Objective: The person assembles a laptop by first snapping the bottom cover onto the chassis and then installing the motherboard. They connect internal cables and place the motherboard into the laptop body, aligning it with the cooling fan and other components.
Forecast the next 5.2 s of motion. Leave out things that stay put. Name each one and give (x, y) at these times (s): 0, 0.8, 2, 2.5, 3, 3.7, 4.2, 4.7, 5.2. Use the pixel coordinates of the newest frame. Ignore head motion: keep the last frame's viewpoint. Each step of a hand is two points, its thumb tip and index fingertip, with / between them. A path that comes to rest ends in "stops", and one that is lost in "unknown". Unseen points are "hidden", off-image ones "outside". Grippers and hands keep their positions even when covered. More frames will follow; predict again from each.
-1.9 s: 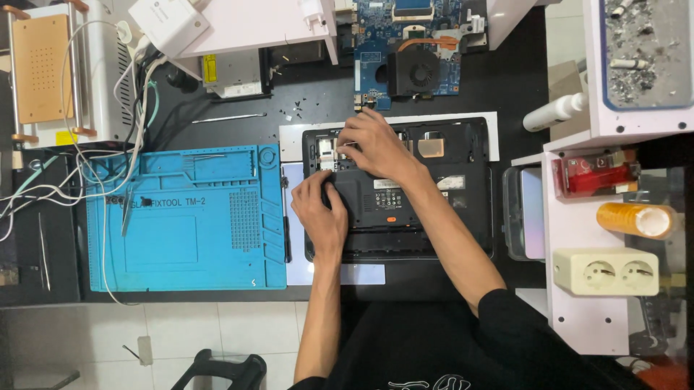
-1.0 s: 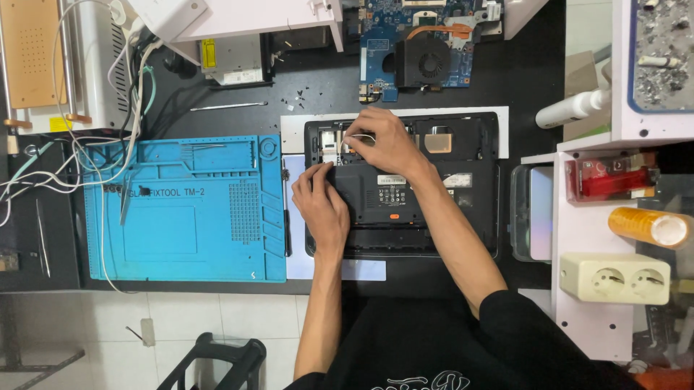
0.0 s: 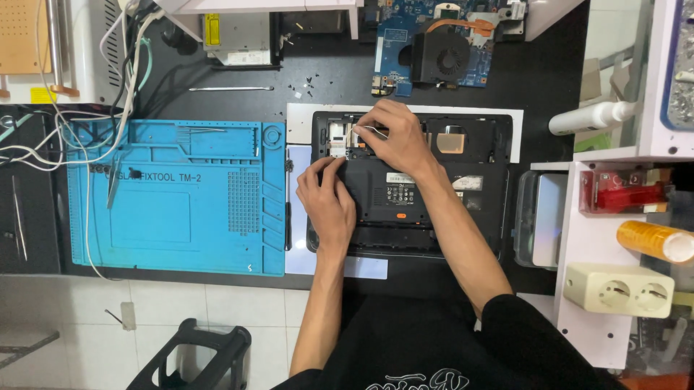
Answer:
thin white wire: (371, 129) (362, 137) (384, 174) (393, 173) (377, 148) (379, 136) (364, 120) (364, 121) (368, 117)
left hand: (337, 179)/(342, 160) (334, 178)/(338, 157) (352, 175)/(351, 159) (353, 176)/(351, 161) (349, 174)/(348, 156) (330, 166)/(340, 145) (328, 163)/(334, 144) (334, 159)/(338, 144) (342, 153)/(342, 150)
right hand: (358, 130)/(364, 126) (349, 141)/(352, 136) (402, 186)/(403, 177) (430, 195)/(433, 188) (399, 176)/(402, 171) (392, 154)/(396, 140) (354, 143)/(345, 118) (353, 130)/(340, 117) (352, 131)/(346, 118)

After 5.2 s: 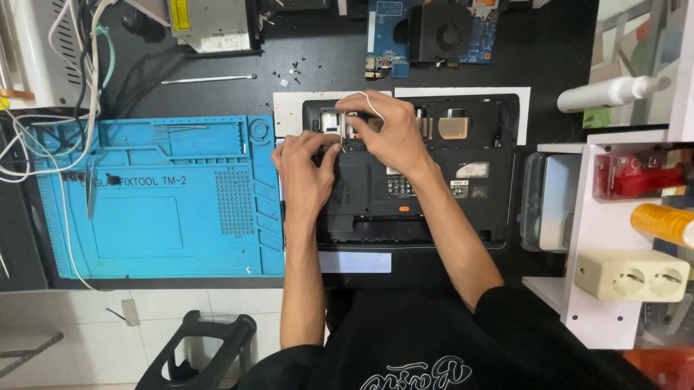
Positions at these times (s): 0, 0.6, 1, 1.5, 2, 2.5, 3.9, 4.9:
black Acer laptop: (408, 172) (408, 172) (408, 172) (408, 172) (408, 172) (408, 172) (405, 170) (420, 194)
thin white wire: (364, 99) (374, 101) (377, 105) (364, 109) (387, 121) (420, 174) (473, 207) (473, 207)
left hand: (339, 145)/(338, 141) (341, 147)/(338, 144) (342, 144)/(337, 130) (331, 145)/(328, 139) (329, 157)/(341, 143) (342, 166)/(342, 145) (325, 136)/(293, 114) (314, 164)/(280, 143)
right hand: (348, 121)/(341, 106) (347, 127)/(346, 105) (347, 126)/(343, 112) (338, 125)/(332, 114) (336, 126)/(331, 118) (372, 152)/(348, 145) (503, 125)/(534, 101) (552, 152)/(589, 136)

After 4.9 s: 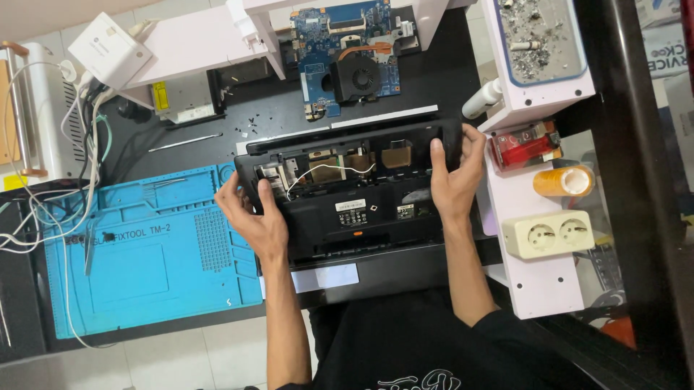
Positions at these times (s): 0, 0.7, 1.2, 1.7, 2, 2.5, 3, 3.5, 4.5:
left hand: (265, 181)/(239, 170) (273, 160)/(253, 154) (278, 163)/(258, 159) (286, 200)/(266, 190) (291, 204)/(266, 192) (291, 203)/(264, 192) (290, 204)/(263, 193) (286, 192)/(260, 184) (282, 192)/(262, 184)
right hand: (436, 142)/(457, 126) (420, 131)/(438, 116) (417, 145)/(435, 125) (427, 148)/(444, 156) (429, 152)/(443, 152) (428, 158)/(435, 173) (438, 154)/(432, 164) (432, 159)/(444, 172) (415, 167)/(440, 152)

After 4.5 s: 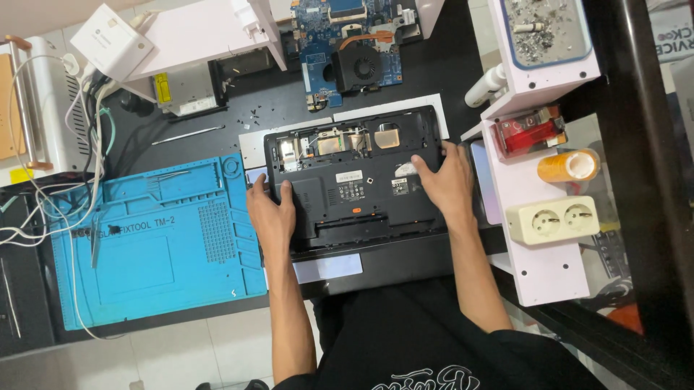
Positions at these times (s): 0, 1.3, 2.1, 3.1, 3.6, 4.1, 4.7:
black Acer laptop: (357, 180) (360, 190) (362, 189) (362, 188) (363, 185) (360, 178) (351, 159)
left hand: (286, 182)/(265, 175) (261, 224)/(219, 219) (274, 234)/(263, 223) (317, 272)/(292, 233) (287, 258)/(288, 222) (269, 188)/(255, 160) (245, 83)/(211, 64)
right hand: (417, 157)/(443, 141) (489, 199)/(500, 125) (485, 215)/(458, 180) (445, 211)/(456, 188) (478, 211)/(459, 201) (402, 234)/(415, 198) (409, 231)/(422, 197)

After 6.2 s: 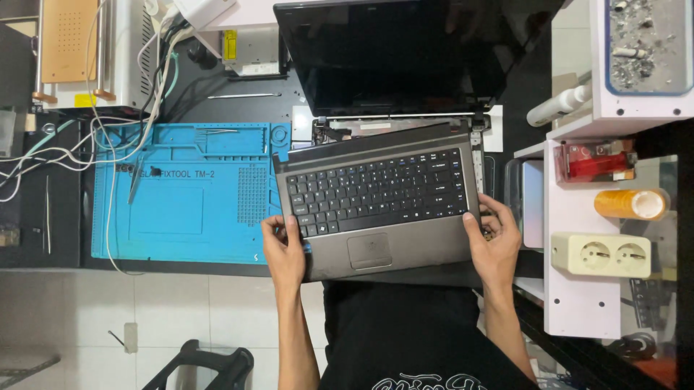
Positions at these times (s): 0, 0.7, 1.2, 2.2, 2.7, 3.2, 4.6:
black Acer laptop: (393, 135) (393, 135) (393, 135) (393, 135) (413, 155) (410, 178) (400, 184)
keyboard and gray palmrest panel: (377, 202) (219, 206) (211, 189) stops
blue motherboard with cooling fan: (434, 22) (434, 22) (434, 22) (434, 22) (434, 22) (434, 22) (427, 41)
left hand: (291, 218)/(286, 221) (165, 292)/(171, 288) (181, 269)/(186, 267) (252, 176)/(230, 156) (385, 80)/(392, 60) (378, 221)/(387, 212) (366, 50)/(367, 62)
right hand: (466, 216)/(481, 195) (456, 214)/(458, 202) (457, 214)/(459, 202) (454, 214)/(458, 202) (459, 214)/(463, 202) (491, 220)/(487, 215) (480, 237)/(497, 220)

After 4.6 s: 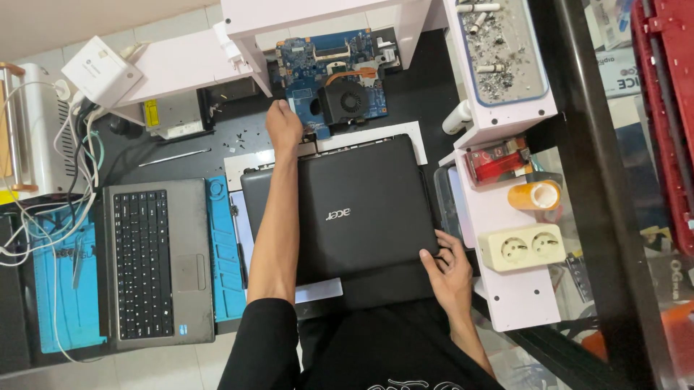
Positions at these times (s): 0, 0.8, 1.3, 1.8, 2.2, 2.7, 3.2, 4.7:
black Acer laptop: (345, 212) (345, 212) (345, 212) (345, 212) (345, 212) (345, 212) (339, 214) (329, 181)
blue motherboard with cooling fan: (333, 82) (324, 109) (307, 171) (200, 276) (163, 296) (161, 295) (146, 306) (146, 306)
left hand: (281, 100)/(287, 109) (270, 117)/(277, 119) (249, 185)/(259, 182) (177, 321)/(184, 311) (156, 348)/(163, 338) (161, 342)/(154, 346) (320, 294)/(313, 250) (255, 75)/(217, 55)
right hand: (423, 254)/(436, 233) (424, 254)/(436, 234) (422, 253)/(433, 233) (422, 254)/(433, 234) (422, 251)/(433, 235) (419, 251)/(433, 234) (429, 249)/(434, 237) (405, 257)/(412, 241)

